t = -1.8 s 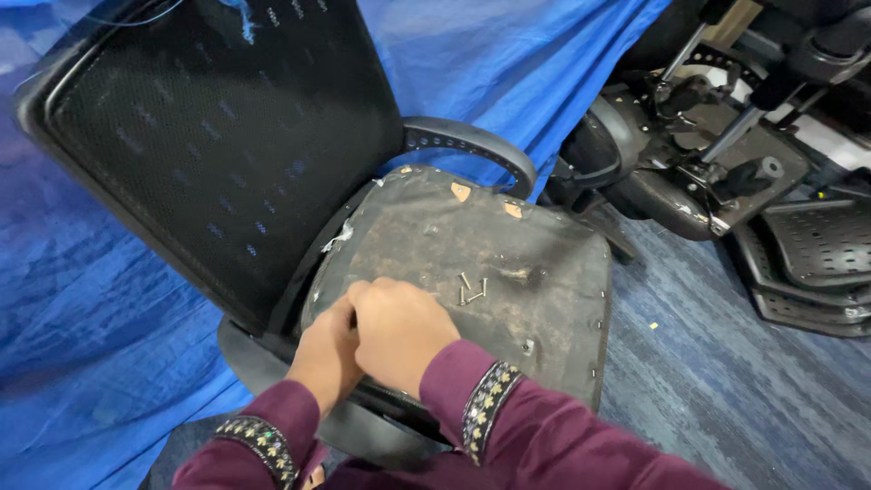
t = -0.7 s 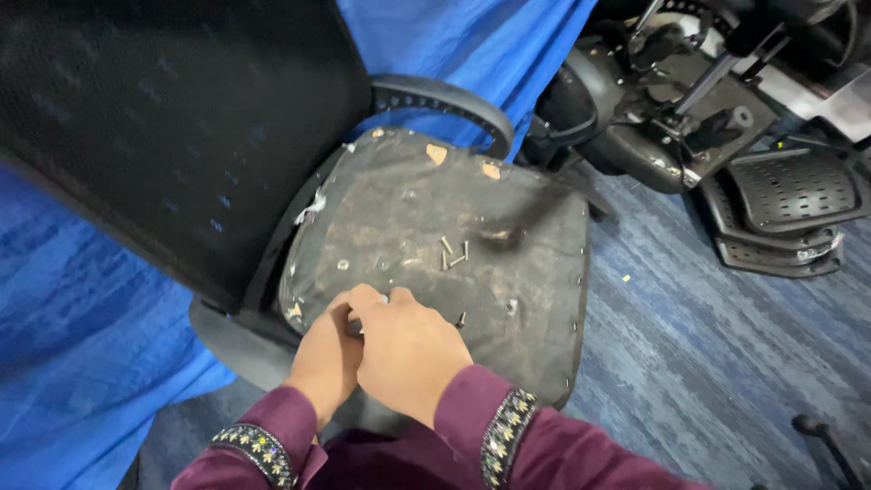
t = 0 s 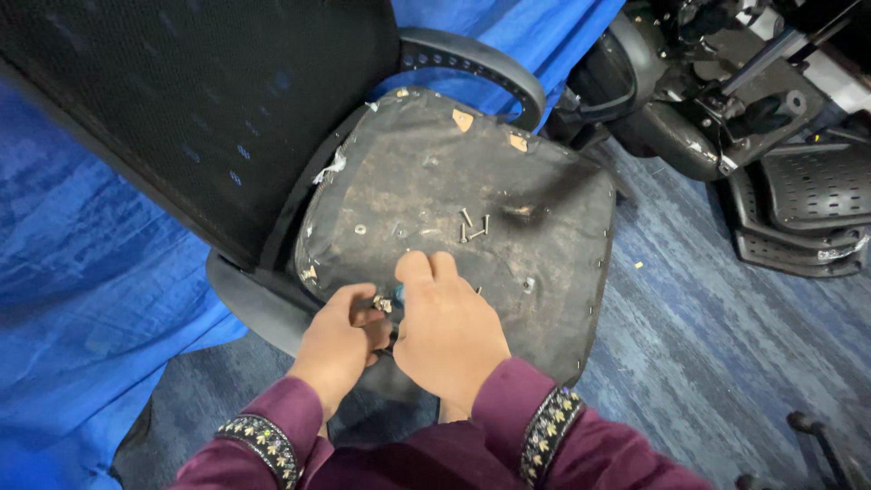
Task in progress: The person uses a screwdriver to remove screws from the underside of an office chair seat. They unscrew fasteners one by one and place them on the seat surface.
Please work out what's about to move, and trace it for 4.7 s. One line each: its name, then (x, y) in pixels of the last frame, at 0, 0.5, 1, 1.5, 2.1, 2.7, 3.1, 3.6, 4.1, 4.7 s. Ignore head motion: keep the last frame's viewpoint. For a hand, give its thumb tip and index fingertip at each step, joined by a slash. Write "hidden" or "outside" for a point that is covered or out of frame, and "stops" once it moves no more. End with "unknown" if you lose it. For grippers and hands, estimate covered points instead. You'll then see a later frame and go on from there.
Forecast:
teal and grey screwdriver: (400, 293) (421, 289) (439, 287) (442, 283) (462, 264) (454, 274) (414, 282) (390, 284) (380, 289) (382, 296)
black mesh-back office chair: (366, 169) (366, 169) (366, 169) (366, 169) (366, 169) (377, 176) (371, 177) (361, 181) (356, 191) (351, 191)
small metal screw: hidden hidden hidden (397, 288) (415, 253) (434, 288) (438, 285) (444, 281) (451, 276) (451, 276)
left hand: (385, 323)/(377, 296) (384, 307)/(378, 290) (362, 337)/(357, 314) (355, 348)/(363, 337) (360, 352)/(362, 338) (341, 365)/(340, 329) (356, 365)/(351, 336) (376, 380)/(390, 335) (421, 397)/(415, 374) (415, 368)/(408, 350)
right hand: (409, 325)/(410, 282) (386, 322)/(380, 284) (459, 294)/(455, 262) (457, 296)/(456, 267) (485, 278)/(486, 250) (467, 279)/(475, 253) (433, 286)/(439, 260) (404, 289)/(410, 259) (391, 297)/(388, 266) (393, 303)/(388, 274)

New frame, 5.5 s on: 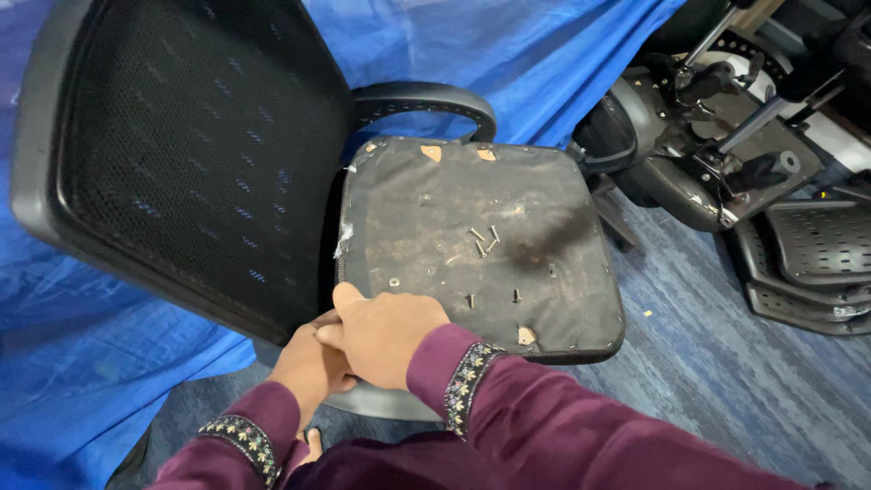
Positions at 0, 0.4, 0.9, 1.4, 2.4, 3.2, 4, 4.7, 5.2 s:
teal and grey screwdriver: (365, 320) (345, 322) (342, 310) (340, 299) hidden (343, 280) (346, 279) (347, 292) (340, 285)
left hand: (358, 350)/(360, 322) (370, 347)/(370, 310) (366, 344)/(364, 334) (363, 332)/(362, 317) (353, 315)/(346, 291) (352, 293)/(340, 278) (357, 298)/(347, 276) (365, 299)/(349, 278) (354, 298)/(339, 279)
right hand: (333, 334)/(356, 320) (359, 343)/(361, 312) (333, 335)/(350, 313) (336, 357)/(331, 322) (347, 318)/(344, 297) (335, 291)/(352, 277) (339, 290)/(346, 279) (350, 296)/(346, 282) (350, 292)/(335, 274)

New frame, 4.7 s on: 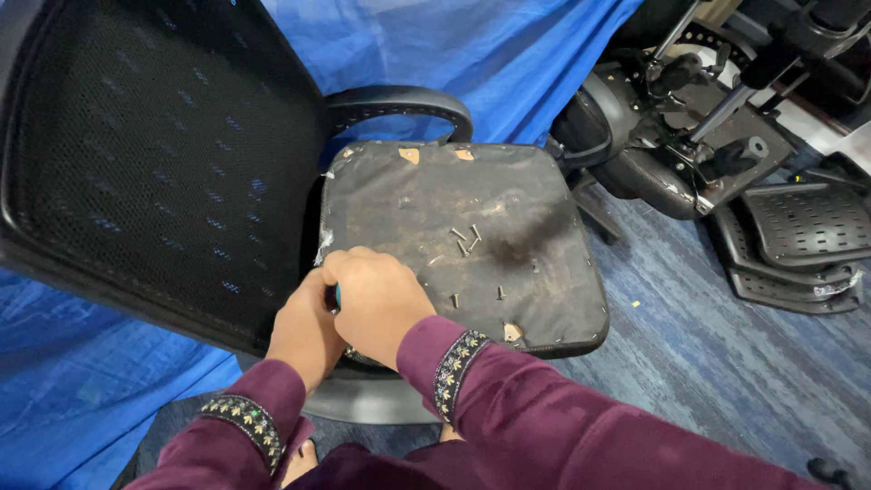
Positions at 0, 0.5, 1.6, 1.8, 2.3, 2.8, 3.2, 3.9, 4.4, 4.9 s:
left hand: (356, 304)/(340, 285) (345, 304)/(330, 287) (340, 295)/(330, 287) (354, 305)/(344, 286) (359, 304)/(348, 288) (356, 303)/(345, 291) (360, 309)/(350, 287) (342, 305)/(334, 293) (350, 309)/(337, 297) (350, 311)/(342, 278)

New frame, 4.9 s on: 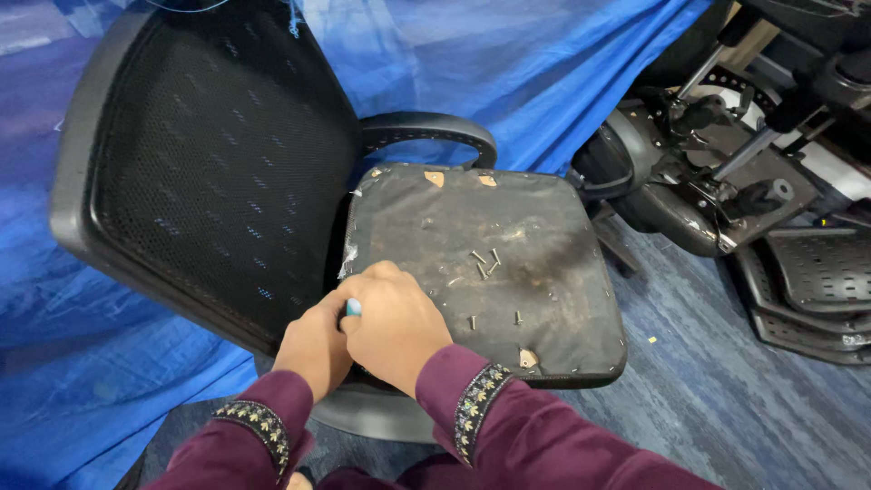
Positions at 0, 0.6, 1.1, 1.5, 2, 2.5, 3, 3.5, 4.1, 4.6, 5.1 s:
teal and grey screwdriver: (352, 308) (352, 302) (356, 300) (358, 297) (358, 298) (358, 305) (363, 298) (356, 299) (346, 290) (350, 291) (348, 298)
left hand: (362, 325)/(356, 291) (362, 319)/(342, 304) (368, 316)/(349, 304) (368, 313)/(353, 299) (370, 315)/(358, 294) (368, 316)/(366, 290) (371, 315)/(363, 297) (367, 314)/(356, 294) (359, 309)/(340, 302) (359, 312)/(351, 296) (364, 319)/(351, 296)
right hand: (355, 313)/(339, 306) (349, 314)/(347, 300) (354, 312)/(349, 303) (359, 307)/(353, 294) (358, 300)/(358, 289) (360, 294)/(354, 290) (362, 295)/(354, 289) (356, 298)/(348, 290) (342, 299)/(347, 287) (348, 304)/(352, 291) (352, 309)/(349, 296)

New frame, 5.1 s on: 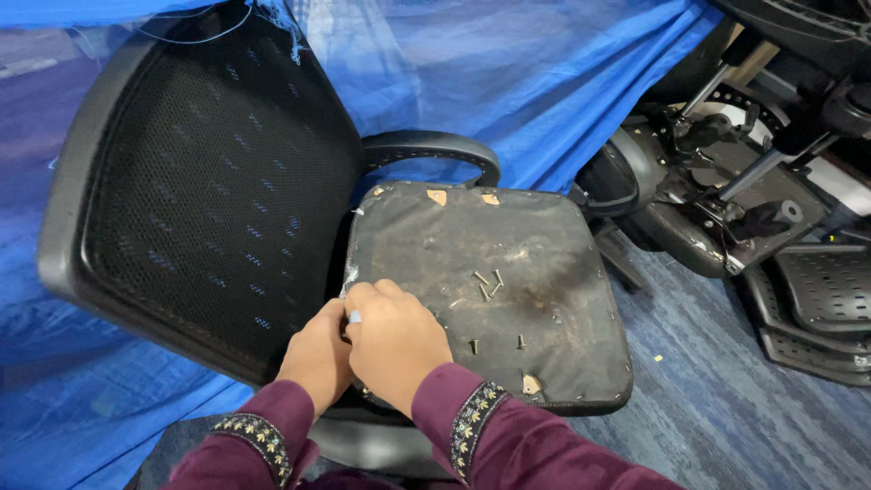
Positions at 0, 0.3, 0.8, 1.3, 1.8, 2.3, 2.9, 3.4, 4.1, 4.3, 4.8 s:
right hand: (357, 329)/(354, 315) (353, 327)/(358, 314) (361, 321)/(364, 312) (355, 325)/(358, 314) (352, 333)/(346, 324) (348, 339)/(339, 329) (353, 329)/(341, 324) (355, 327)/(342, 315) (354, 331)/(350, 317) (358, 319)/(352, 307) (358, 326)/(343, 316)

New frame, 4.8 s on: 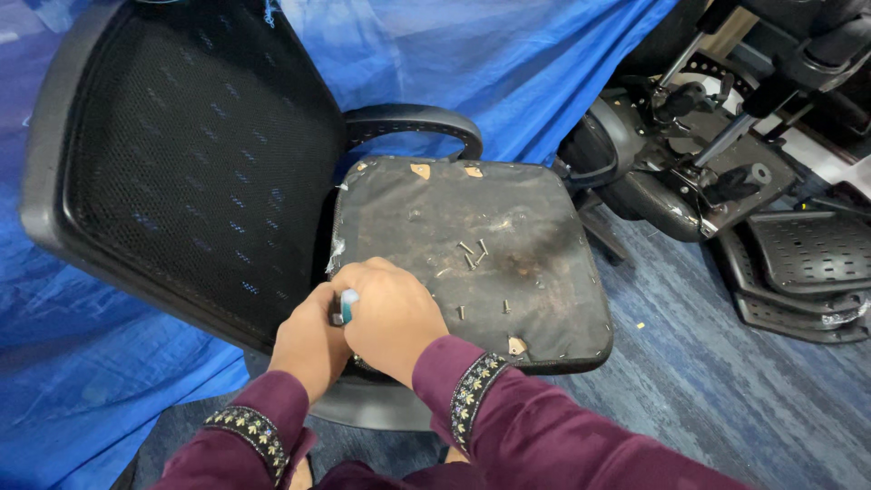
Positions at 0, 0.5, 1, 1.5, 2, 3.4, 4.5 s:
left hand: (364, 317)/(344, 302) (357, 315)/(341, 296) (359, 312)/(347, 285) (358, 315)/(342, 292) (355, 318)/(345, 299) (354, 321)/(338, 285) (347, 311)/(331, 292)

